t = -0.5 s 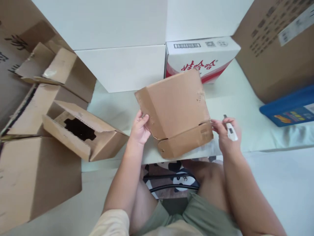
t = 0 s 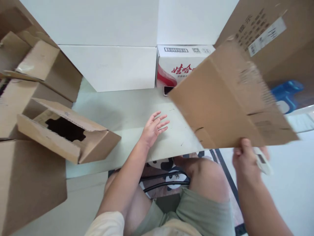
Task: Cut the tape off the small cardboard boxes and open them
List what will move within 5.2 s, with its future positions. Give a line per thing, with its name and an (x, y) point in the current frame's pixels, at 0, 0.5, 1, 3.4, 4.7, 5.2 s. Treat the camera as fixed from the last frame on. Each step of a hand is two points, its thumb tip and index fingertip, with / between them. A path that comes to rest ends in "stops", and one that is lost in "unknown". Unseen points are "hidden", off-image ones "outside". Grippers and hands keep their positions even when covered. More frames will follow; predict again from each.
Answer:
white utility knife: (262, 161) (241, 89) (190, 131) (205, 144) (220, 131) (198, 139)
small brown cardboard box: (231, 102) (232, 60) hidden hidden hidden hidden
small brown cardboard box: (69, 132) (69, 132) (83, 135) (173, 121) (158, 116) (171, 152)
left hand: (162, 117)/(160, 113) (167, 127)/(166, 128) (93, 146)/(82, 146) (169, 137)/(169, 124) (129, 115)/(126, 117) unknown
right hand: (239, 138)/(249, 143) (231, 87)/(238, 89) (178, 127)/(182, 124) (183, 132)/(182, 129) (213, 119)/(210, 116) (185, 141)/(180, 138)

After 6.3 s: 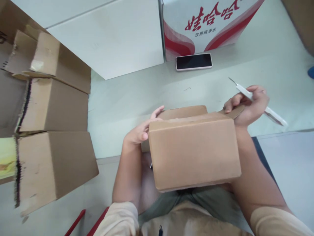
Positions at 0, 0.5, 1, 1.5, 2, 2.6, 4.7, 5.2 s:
white utility knife: (260, 105) (257, 98) (222, 84) (222, 117) (193, 114) (197, 127) (258, 54) (66, 184)
small brown cardboard box: (194, 149) (179, 135) (166, 112) (164, 90) (170, 83) (176, 92) (268, 8) (268, 8)
small brown cardboard box: (55, 169) (55, 169) (55, 169) (55, 169) (55, 169) (55, 169) (55, 169) (49, 170)
left hand: (142, 138)/(164, 121) (142, 111)/(149, 105) (128, 104)/(138, 102) (123, 103)/(134, 101) (131, 104)/(142, 98) (138, 104)/(146, 99) (55, 138)/(79, 133) outside
right hand: (254, 92)/(251, 92) (254, 84)/(255, 87) (194, 107)/(205, 97) (201, 111)/(215, 112) (178, 121)/(187, 112) (180, 118)/(188, 103) (212, 66)/(210, 68) (56, 165)/(40, 187)

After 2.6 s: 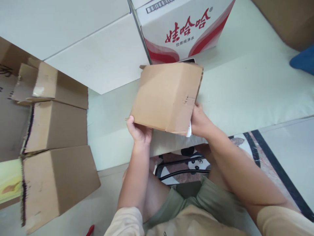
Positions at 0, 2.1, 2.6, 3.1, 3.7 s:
white utility knife: (189, 130) (227, 58) (69, 199) (108, 180) (194, 143)
small brown cardboard box: (167, 98) (237, 14) stops
small brown cardboard box: (59, 185) (59, 185) (53, 187) (102, 157) (162, 126)
left hand: (131, 114)/(139, 108) (53, 157)/(74, 150) outside/(2, 208) outside (158, 136)/(152, 112)
right hand: (172, 123)/(178, 108) (192, 72)/(191, 74) (59, 181)/(46, 203) (96, 161)/(105, 164) (177, 127)/(169, 127)

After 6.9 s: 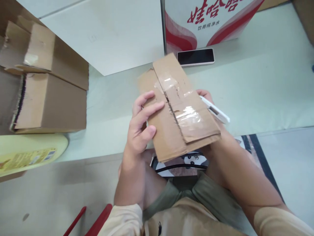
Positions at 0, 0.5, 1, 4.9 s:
white utility knife: (214, 109) (244, 153) (255, 134) (247, 101)
small brown cardboard box: (178, 108) (174, 111) (178, 110) (156, 100)
left hand: (160, 126)/(165, 105) (164, 117)/(169, 112) (165, 116)/(167, 110) unknown
right hand: (189, 104)/(187, 96) (192, 126)/(193, 126) (218, 119)/(220, 122) (218, 90)/(210, 94)

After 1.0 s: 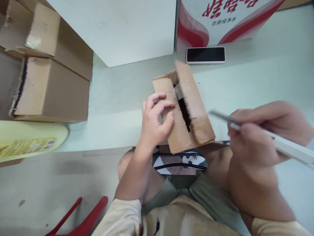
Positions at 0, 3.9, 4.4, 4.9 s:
white utility knife: (270, 138) (256, 104) outside outside
small brown cardboard box: (184, 108) (161, 96) (249, 68) outside
right hand: (229, 119)/(231, 123) (228, 91)/(217, 94) (294, 104)/(289, 111) outside

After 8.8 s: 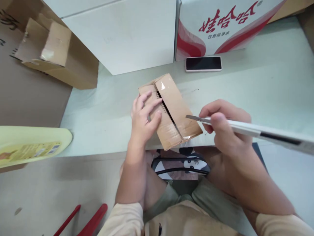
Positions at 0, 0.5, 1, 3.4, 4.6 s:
white utility knife: (255, 132) (224, 139) (258, 125) (248, 114) (260, 111)
small brown cardboard box: (169, 111) (166, 104) (169, 104) (179, 136) (190, 135)
left hand: (162, 110)/(161, 99) (162, 105)/(158, 92) (167, 110)/(157, 92) (142, 106)/(157, 108) unknown
right hand: (206, 112)/(199, 122) (184, 119)/(189, 124) (228, 105)/(218, 120) (231, 93)/(236, 94) (239, 91)/(244, 93)

